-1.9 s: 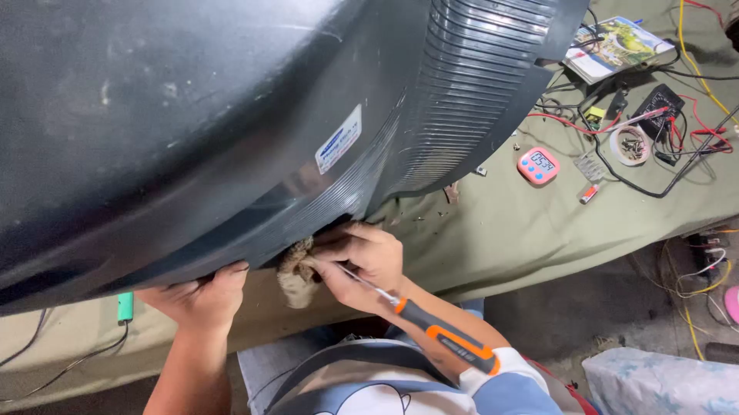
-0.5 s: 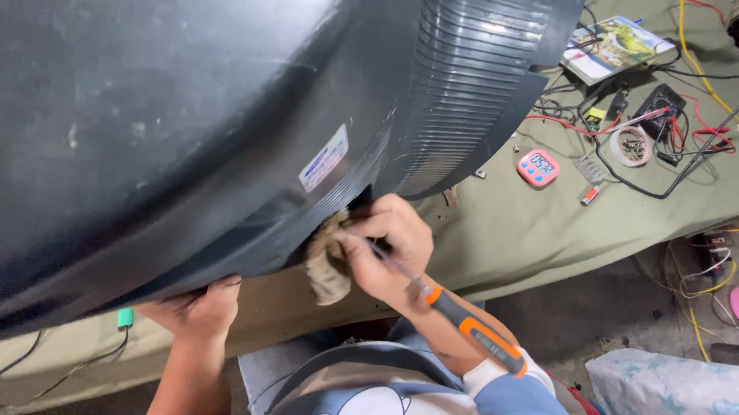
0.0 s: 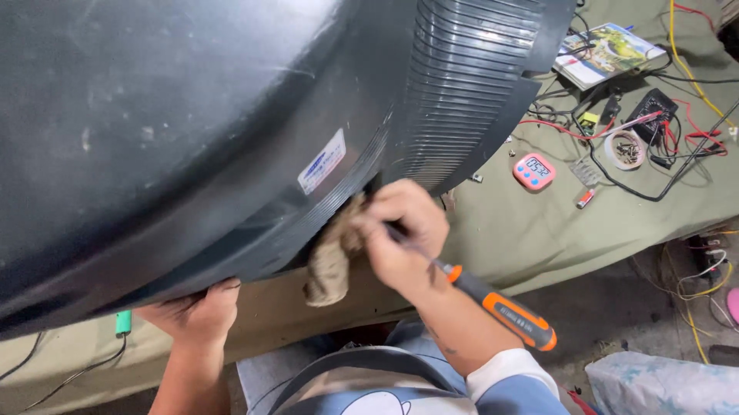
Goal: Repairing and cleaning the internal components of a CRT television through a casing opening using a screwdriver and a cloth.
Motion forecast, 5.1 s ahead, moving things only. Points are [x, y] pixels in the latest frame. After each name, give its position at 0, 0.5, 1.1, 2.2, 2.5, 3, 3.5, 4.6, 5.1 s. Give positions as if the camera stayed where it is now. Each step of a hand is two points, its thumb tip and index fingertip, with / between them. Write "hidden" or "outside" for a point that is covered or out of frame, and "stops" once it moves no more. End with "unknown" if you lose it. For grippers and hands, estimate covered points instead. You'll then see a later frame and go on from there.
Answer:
dark grey CRT television back casing: [271, 133] [270, 129] [268, 167] [268, 167] [268, 167] [268, 167] [268, 167] [265, 125] [263, 139]
orange and black screwdriver: [460, 278] [475, 300] [447, 372] [424, 372] [427, 345] hidden hidden [540, 189] [533, 196]
dirty brown cloth: [331, 256] [348, 250] [357, 330] [359, 326] [351, 317] [348, 306] [367, 298] [408, 209] [399, 209]
left hand: [223, 269]/[159, 238] [220, 265]/[167, 239] [346, 296]/[364, 282] [362, 288]/[363, 269] [343, 279]/[348, 264] [347, 300]/[339, 268] [354, 309]/[361, 297] [240, 257]/[216, 268] [235, 261]/[209, 270]
right hand: [358, 211]/[366, 223] [368, 243]/[379, 243] [376, 309]/[382, 321] [367, 323]/[372, 308] [380, 296]/[377, 285] [381, 297]/[375, 261] [379, 315]/[368, 280] [431, 153]/[407, 150] [440, 168]/[400, 153]

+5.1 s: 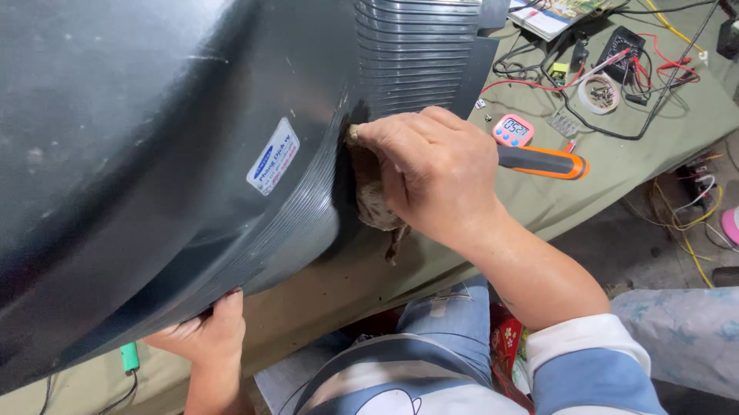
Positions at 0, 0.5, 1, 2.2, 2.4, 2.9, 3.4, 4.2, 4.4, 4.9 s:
orange and black screwdriver: [502, 156] [495, 165] [470, 202] [497, 162] [498, 158] [496, 154] [481, 186] [511, 168] [508, 136] [500, 136]
dirty brown cloth: [372, 194] [366, 205] [335, 230] [366, 196] [365, 200] [370, 189] [349, 214] [369, 209] [370, 181] [366, 180]
left hand: [222, 276]/[197, 291] [224, 273]/[187, 279] [226, 269]/[204, 278] [218, 277]/[197, 274] [214, 273]/[199, 272] [217, 279]/[195, 272] [221, 280]/[197, 268] [219, 268]/[188, 262] stops
right hand: [405, 144]/[361, 136] [391, 157]/[353, 140] [354, 200]/[325, 200] [387, 140]/[352, 129] [392, 141]/[353, 132] [385, 121]/[361, 115] [367, 157]/[346, 157] [411, 134]/[388, 133] [386, 99]/[366, 98] [391, 110]/[354, 103]

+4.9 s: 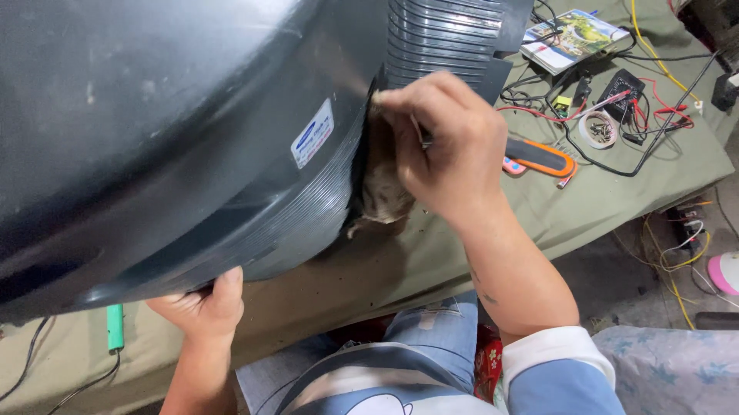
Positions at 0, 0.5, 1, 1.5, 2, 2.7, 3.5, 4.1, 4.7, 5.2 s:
dark grey CRT television back casing: [248, 133] [239, 130] [264, 126] [247, 148] [270, 153] [256, 159] [254, 161] [247, 155] [249, 152] [240, 155]
orange and black screwdriver: [510, 146] [493, 182] [473, 234] [467, 231] [484, 216] [472, 214] [464, 224] [442, 251] [472, 212] [420, 256]
dirty brown cloth: [382, 175] [364, 209] [325, 271] [347, 246] [380, 220] [376, 228] [359, 232] [335, 255] [373, 225] [310, 257]
left hand: [229, 257]/[199, 242] [228, 251]/[205, 241] [256, 247]/[248, 244] [258, 261]/[242, 250] [278, 261]/[260, 243] [268, 267]/[257, 259] [271, 270]/[257, 254] [269, 266]/[255, 252] [270, 268]/[254, 252] [264, 269]/[250, 256]
right hand: [412, 113]/[379, 103] [392, 152]/[363, 143] [358, 197]/[337, 203] [382, 178]/[374, 181] [406, 163]/[399, 161] [395, 178]/[385, 173] [381, 186]/[373, 186] [354, 231]/[338, 231] [381, 186]/[377, 183] [322, 261]/[321, 265]

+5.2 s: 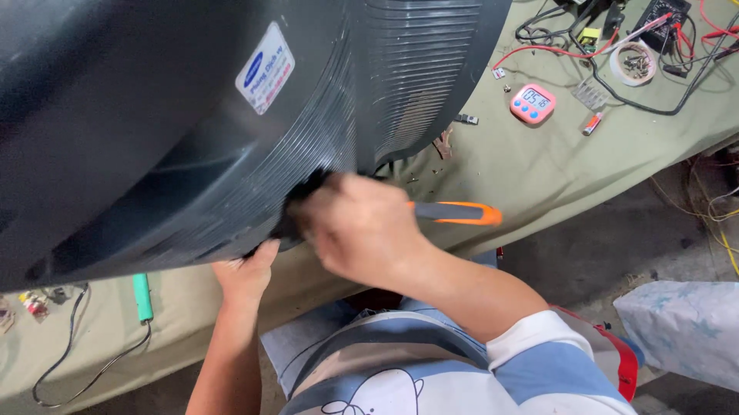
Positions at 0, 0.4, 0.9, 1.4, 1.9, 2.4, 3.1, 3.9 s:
dark grey CRT television back casing: [231, 121] [255, 124] [266, 150] [266, 150] [266, 150] [266, 150] [266, 150] [238, 116]
orange and black screwdriver: [418, 210] [425, 221] [432, 232] [438, 241] [456, 211] [447, 186] stops
dirty brown cloth: [300, 217] [337, 282] [355, 284] [349, 270] [350, 254] [361, 247] [395, 216] [363, 165]
left hand: [274, 237]/[258, 225] [278, 234]/[262, 222] [362, 285]/[352, 258] [322, 255]/[323, 243] [314, 231]/[324, 221] [311, 239]/[312, 231] [328, 269]/[330, 265] [213, 261]/[200, 256]
right hand: [313, 221]/[312, 224] [379, 222]/[381, 218] [360, 275]/[364, 271] [406, 234]/[404, 229] [405, 181]/[402, 179] [424, 237]/[407, 224] [432, 177]/[439, 176] [360, 130]/[374, 130]

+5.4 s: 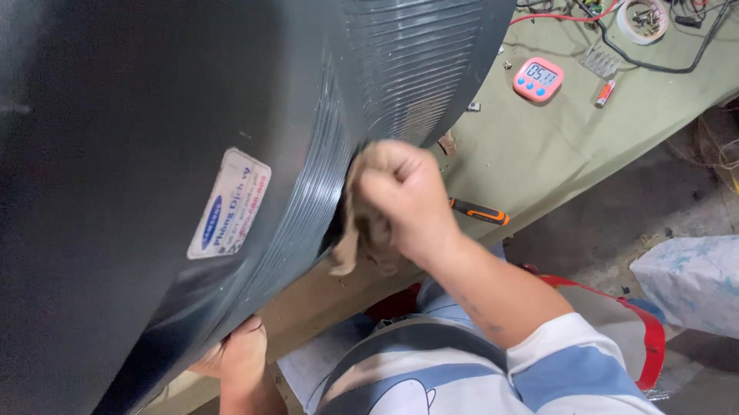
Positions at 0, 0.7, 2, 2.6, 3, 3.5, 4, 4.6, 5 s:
dirty brown cloth: [360, 228] [353, 233] [332, 280] [348, 244] [348, 271] [373, 224] [358, 215] stops
left hand: [228, 317]/[219, 336] [227, 315]/[214, 313] [248, 298]/[188, 290] [245, 295]/[211, 288] [248, 296]/[213, 289] [250, 308]/[189, 298] [254, 300]/[220, 307] [259, 317]/[222, 309] [255, 308]/[214, 306]
right hand: [359, 181]/[369, 193] [354, 200]/[375, 212] [321, 217]/[336, 260] [340, 200]/[351, 228] [334, 212]/[357, 239] [358, 180]/[373, 189] [344, 180]/[365, 191] [353, 157]/[374, 179] [351, 168]/[364, 187]

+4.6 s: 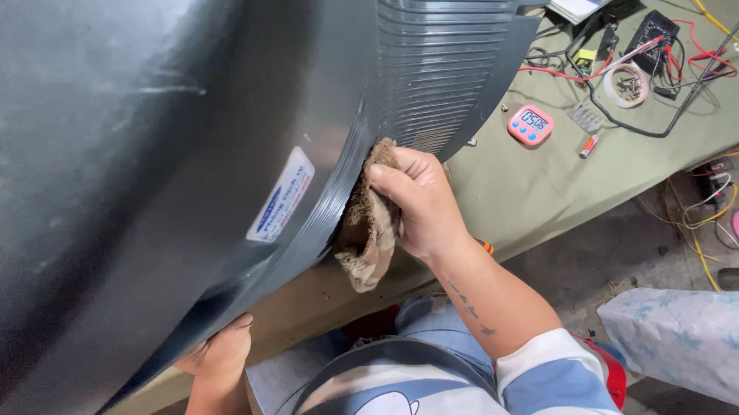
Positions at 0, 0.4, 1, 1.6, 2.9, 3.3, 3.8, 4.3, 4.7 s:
dark grey CRT television back casing: [242, 161] [241, 164] [236, 164] [238, 171] [227, 171] [235, 174] stops
dirty brown cloth: [369, 221] [370, 226] [339, 287] [354, 265] [337, 267] [338, 269] [326, 280] [344, 267] [350, 250]
left hand: [240, 318]/[202, 305] [236, 308]/[194, 302] [258, 304]/[191, 284] [247, 292]/[206, 280] [225, 300]/[180, 293] [227, 300]/[210, 316] [243, 297]/[199, 296] [229, 303]/[207, 311] [215, 311]/[195, 336]
right hand: [370, 168]/[385, 191] [366, 178]/[375, 197] [346, 237]/[372, 253] [355, 194]/[376, 227] [332, 225]/[362, 263] [332, 234]/[369, 269] [324, 246]/[351, 283] [348, 228]/[369, 253] [353, 221]/[368, 249]

